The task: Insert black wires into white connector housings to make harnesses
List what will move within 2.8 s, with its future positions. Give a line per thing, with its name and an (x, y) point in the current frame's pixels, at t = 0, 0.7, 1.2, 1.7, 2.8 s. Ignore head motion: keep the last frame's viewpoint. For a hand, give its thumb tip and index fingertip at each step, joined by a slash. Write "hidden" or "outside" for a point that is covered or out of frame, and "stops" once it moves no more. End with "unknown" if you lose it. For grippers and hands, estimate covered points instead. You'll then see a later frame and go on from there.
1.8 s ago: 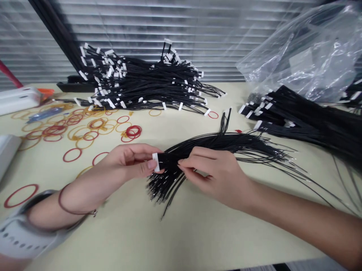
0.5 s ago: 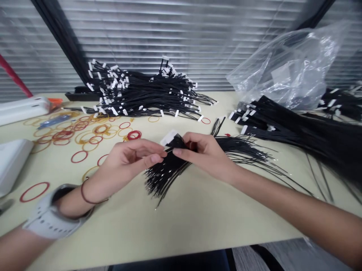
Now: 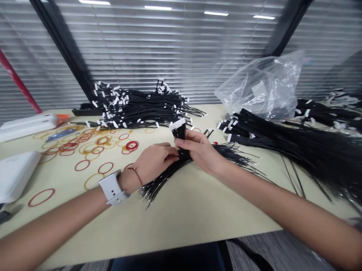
left hand: (178, 156)/(181, 158) (188, 146)/(185, 153) (178, 150)/(181, 155) (181, 148)/(181, 157) (149, 165)/(145, 175)
right hand: (177, 141)/(180, 144) (182, 136)/(186, 142) (179, 136)/(184, 143) (179, 138)/(183, 145) (177, 138)/(178, 144)

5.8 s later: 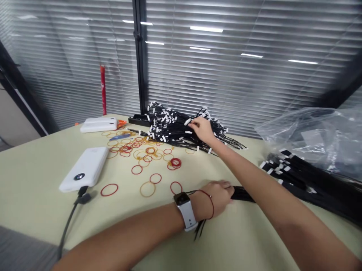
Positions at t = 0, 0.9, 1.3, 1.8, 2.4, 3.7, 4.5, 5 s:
thin black wire harness with white connectors: (198, 126) (228, 162) (234, 168) (230, 168) (230, 172) (222, 175) (222, 177) (222, 179)
single black wire with metal terminal: hidden hidden hidden hidden (222, 189) (219, 181) (220, 184) (220, 185)
left hand: (237, 201)/(237, 194) (207, 157)/(197, 141) (201, 175)/(198, 173) (197, 178)/(198, 177) (198, 181)/(195, 180) (194, 181)/(196, 178) (195, 182)/(197, 181) (196, 186)/(198, 187)
right hand: (188, 124)/(190, 123) (215, 154)/(213, 158) (206, 169)/(201, 169) (220, 196)/(219, 202) (219, 189)/(218, 194) (218, 181)/(220, 189) (217, 184)/(219, 192) (217, 185)/(218, 191)

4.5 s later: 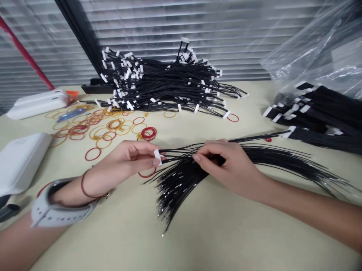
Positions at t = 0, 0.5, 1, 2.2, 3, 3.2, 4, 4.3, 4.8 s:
thin black wire harness with white connectors: (204, 145) (203, 148) (201, 149) (200, 150) (199, 149) (200, 148) (201, 149) (201, 150) (210, 151)
single black wire with metal terminal: (201, 155) (200, 158) (199, 158) (200, 158) (199, 159) (199, 159) (199, 160) (200, 161) (196, 167)
left hand: (162, 161)/(166, 159) (164, 167)/(168, 167) (163, 167)/(168, 165) (162, 172)/(169, 169) (161, 170)/(168, 168) (160, 169)/(166, 166) (162, 170)/(168, 169) (163, 171)/(170, 169) (170, 177)/(176, 175)
right hand: (197, 156)/(200, 166) (196, 158)/(198, 166) (195, 159)/(198, 166) (196, 159)/(197, 164) (197, 159)/(197, 163) (197, 160)/(199, 166) (197, 161)/(198, 166) (197, 162)/(199, 166) (194, 167)/(196, 173)

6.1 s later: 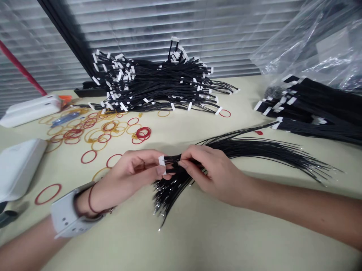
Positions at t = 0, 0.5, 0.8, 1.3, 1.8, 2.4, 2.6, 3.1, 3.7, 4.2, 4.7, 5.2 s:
single black wire with metal terminal: (187, 161) (190, 152) (194, 149) (189, 156) (190, 158) (191, 162) (190, 163) (189, 165) (185, 169) (188, 167) (188, 165) (186, 174)
left hand: (169, 167)/(175, 168) (164, 156)/(169, 159) (163, 157)/(167, 157) (165, 162)/(169, 158) (165, 166)/(171, 165) (165, 167)/(171, 167) (165, 166)/(171, 165) (164, 172)/(173, 168) (167, 178)/(177, 173) (171, 178)/(179, 176) (171, 178)/(179, 176) (174, 183)/(184, 181)
right hand: (184, 162)/(185, 168) (192, 153)/(185, 155) (196, 149)/(192, 153) (189, 158)/(184, 159) (190, 159)/(189, 163) (190, 162)/(189, 168) (189, 164)/(189, 169) (188, 165)/(188, 170) (186, 169)/(183, 173) (186, 170)/(188, 168) (187, 166)/(191, 162) (185, 175)/(189, 176)

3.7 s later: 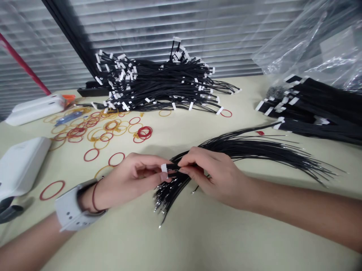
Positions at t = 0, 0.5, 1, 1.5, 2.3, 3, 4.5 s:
thin black wire harness with white connectors: (212, 140) (212, 141) (215, 139) (214, 141) (214, 140) (213, 136) (216, 134)
left hand: (168, 176)/(177, 171) (171, 176)/(179, 174) (171, 176)/(180, 174) (175, 181)/(184, 179) (175, 182)/(184, 181) (175, 173)/(180, 174) (171, 168)/(177, 168)
right hand: (186, 168)/(183, 171) (186, 168)/(188, 167) (187, 165)/(191, 161) (185, 173)/(189, 175) (181, 170)/(184, 173) (179, 164)/(175, 161) (183, 158)/(186, 150)

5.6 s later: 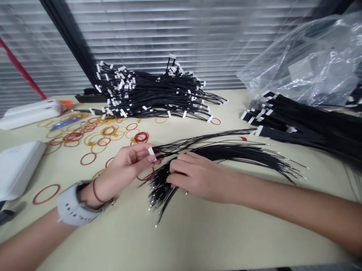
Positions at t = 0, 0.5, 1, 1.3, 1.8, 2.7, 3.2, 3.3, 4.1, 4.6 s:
single black wire with metal terminal: hidden hidden (186, 151) (186, 152) (187, 152) (185, 159) (185, 161) (185, 161) (183, 165) (182, 163)
left hand: (158, 156)/(160, 146) (158, 155)/(159, 152) (155, 152)/(156, 151) (154, 153)/(156, 152) (153, 152)/(154, 154) (159, 159)/(164, 162) (160, 161)/(167, 161) (160, 161)/(166, 162) (161, 166)/(169, 160) (163, 167)/(169, 162)
right hand: (175, 176)/(174, 180) (181, 158)/(179, 162) (185, 151)/(180, 156) (183, 151)/(183, 156) (184, 152)/(182, 157) (183, 158)/(184, 163) (183, 159)/(185, 165) (184, 160)/(185, 165) (182, 164)/(182, 168) (181, 163)/(182, 168)

